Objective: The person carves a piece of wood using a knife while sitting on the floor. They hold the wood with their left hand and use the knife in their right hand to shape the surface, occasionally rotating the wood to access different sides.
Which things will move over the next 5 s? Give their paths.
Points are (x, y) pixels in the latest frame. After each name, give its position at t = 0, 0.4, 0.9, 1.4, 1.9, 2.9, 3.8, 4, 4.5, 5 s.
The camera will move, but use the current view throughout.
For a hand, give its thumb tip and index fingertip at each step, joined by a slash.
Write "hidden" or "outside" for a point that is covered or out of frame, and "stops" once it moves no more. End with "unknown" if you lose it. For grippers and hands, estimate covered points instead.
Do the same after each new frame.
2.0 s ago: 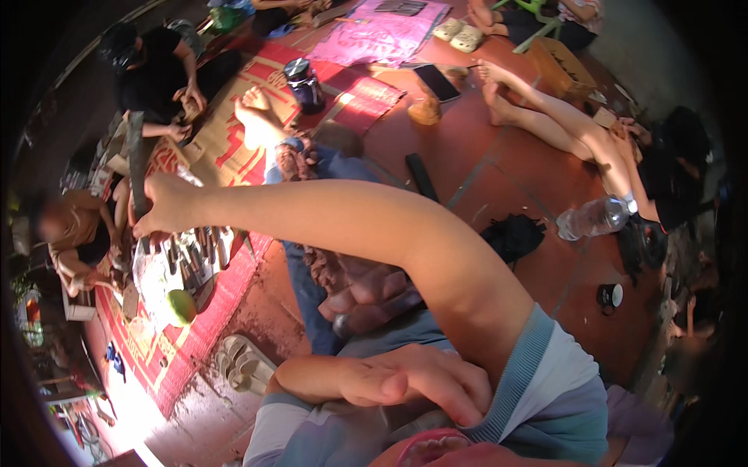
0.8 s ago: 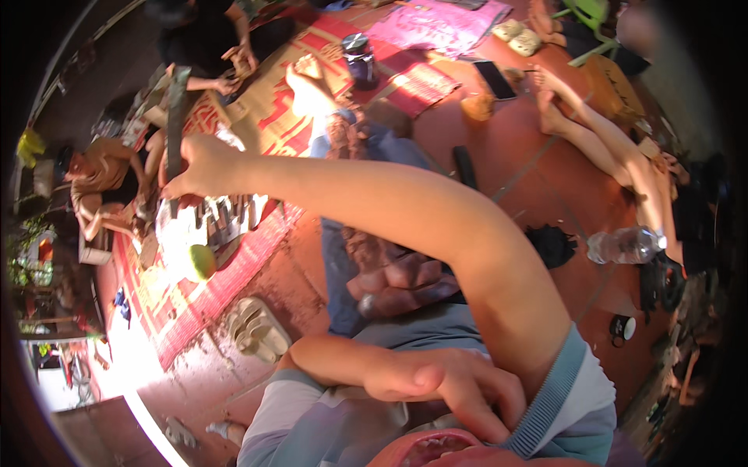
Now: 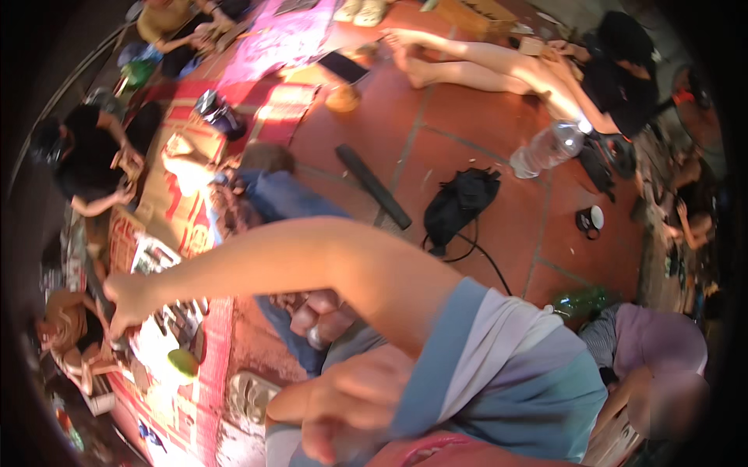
flat metal carving knife: (99, 294) (164, 182) (177, 175) (187, 168) (189, 154) (212, 156) (121, 203) (112, 201) (89, 238) (138, 187)
left hand: (341, 432)/(399, 436) (311, 307)/(328, 226) (406, 300)/(413, 273) (387, 256)/(392, 252) (398, 264)/(373, 212) (373, 241)/(399, 250) (295, 374)/(395, 377) (272, 379)/(389, 382) (252, 424)/(410, 397) (281, 276)/(382, 235)
right hand: (119, 343)/(114, 330) (157, 230)/(156, 222) (166, 212)/(166, 208) (178, 199)/(176, 196) (180, 176)/(177, 169) (214, 139)/(212, 140) (118, 251)/(116, 247) (111, 258)/(105, 249) (101, 302)/(101, 293) (126, 229)/(126, 226)

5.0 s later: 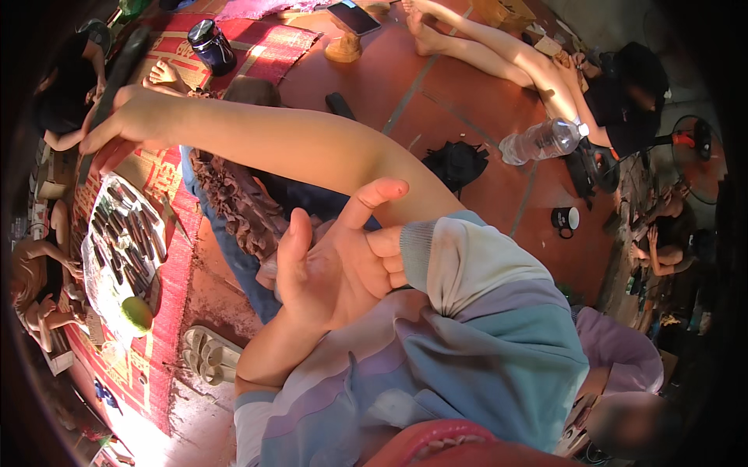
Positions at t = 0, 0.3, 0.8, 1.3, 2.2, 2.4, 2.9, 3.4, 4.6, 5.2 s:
flat metal carving knife: (110, 99) (145, 82) (145, 88) (99, 116) (28, 186) (25, 192) (112, 112) (153, 84) (242, 102) (248, 102)
left hand: (268, 210)/(398, 177) (302, 191)/(411, 187) (422, 242)/(433, 192) (338, 456)/(383, 369) (422, 374)/(429, 243) (439, 396)/(484, 278) (400, 267)/(385, 170) (408, 331)/(386, 209) (248, 312)/(249, 272) (213, 242)/(223, 227)
right hand: (87, 149)/(87, 146) (123, 120)/(120, 118) (129, 123)/(126, 123) (36, 213)/(40, 193) (33, 265)/(37, 249) (32, 288)/(31, 273) (76, 196)/(78, 190) (141, 102)/(139, 102) (236, 110)/(232, 107) (237, 115)/(235, 109)

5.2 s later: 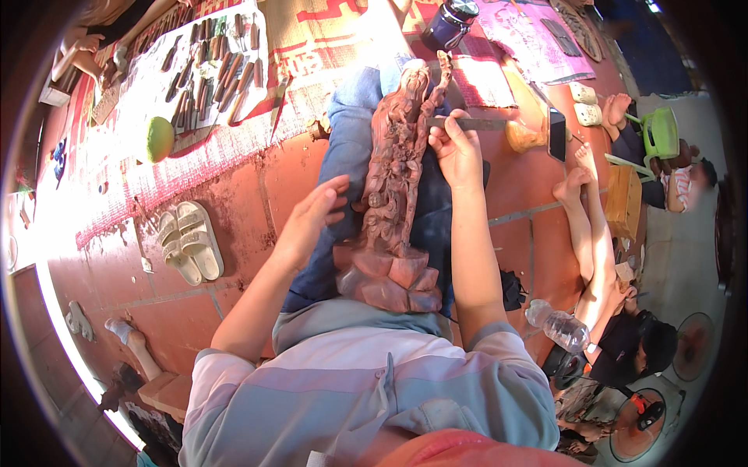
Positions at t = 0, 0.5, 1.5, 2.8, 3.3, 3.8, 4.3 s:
flat metal carving knife: (470, 124) (476, 141) (456, 183) (393, 72) (398, 62) (398, 66) (396, 76)
left hand: (335, 189)/(344, 178) (337, 216)/(330, 203) (401, 229)/(373, 183) (380, 237)/(355, 192) stops
right hand: (453, 120)/(453, 112) (457, 141)/(455, 131) (459, 176)/(442, 149) (393, 116)/(388, 109) (393, 106)/(392, 100) (392, 109)/(389, 103) (390, 124)/(388, 117)

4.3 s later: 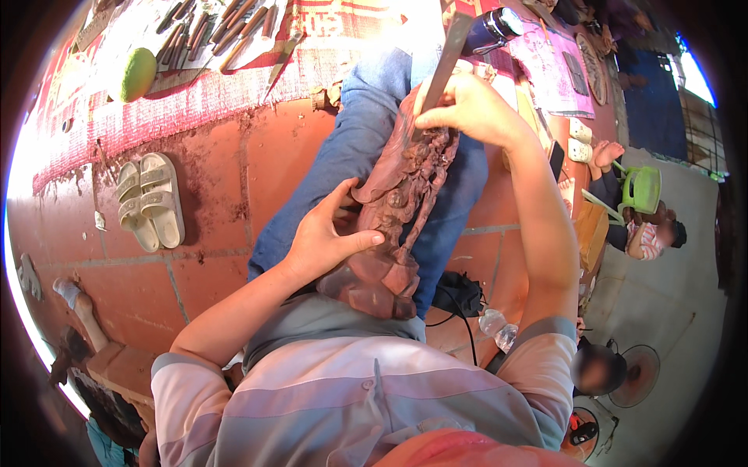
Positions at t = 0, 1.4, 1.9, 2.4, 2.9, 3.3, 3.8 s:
flat metal carving knife: (442, 74) (429, 60) (439, 69) (448, 70) (454, 60) (442, 65) (458, 56)
left hand: (381, 241)/(352, 181) (370, 227)/(348, 175) (369, 228)/(349, 178) (383, 236)/(353, 179) stops
right hand: (421, 122)/(417, 112) (406, 89)/(404, 77) (418, 94)/(416, 79) (427, 110)/(425, 102) (427, 105)/(425, 94) (424, 104)/(423, 96) (431, 98)/(430, 92)

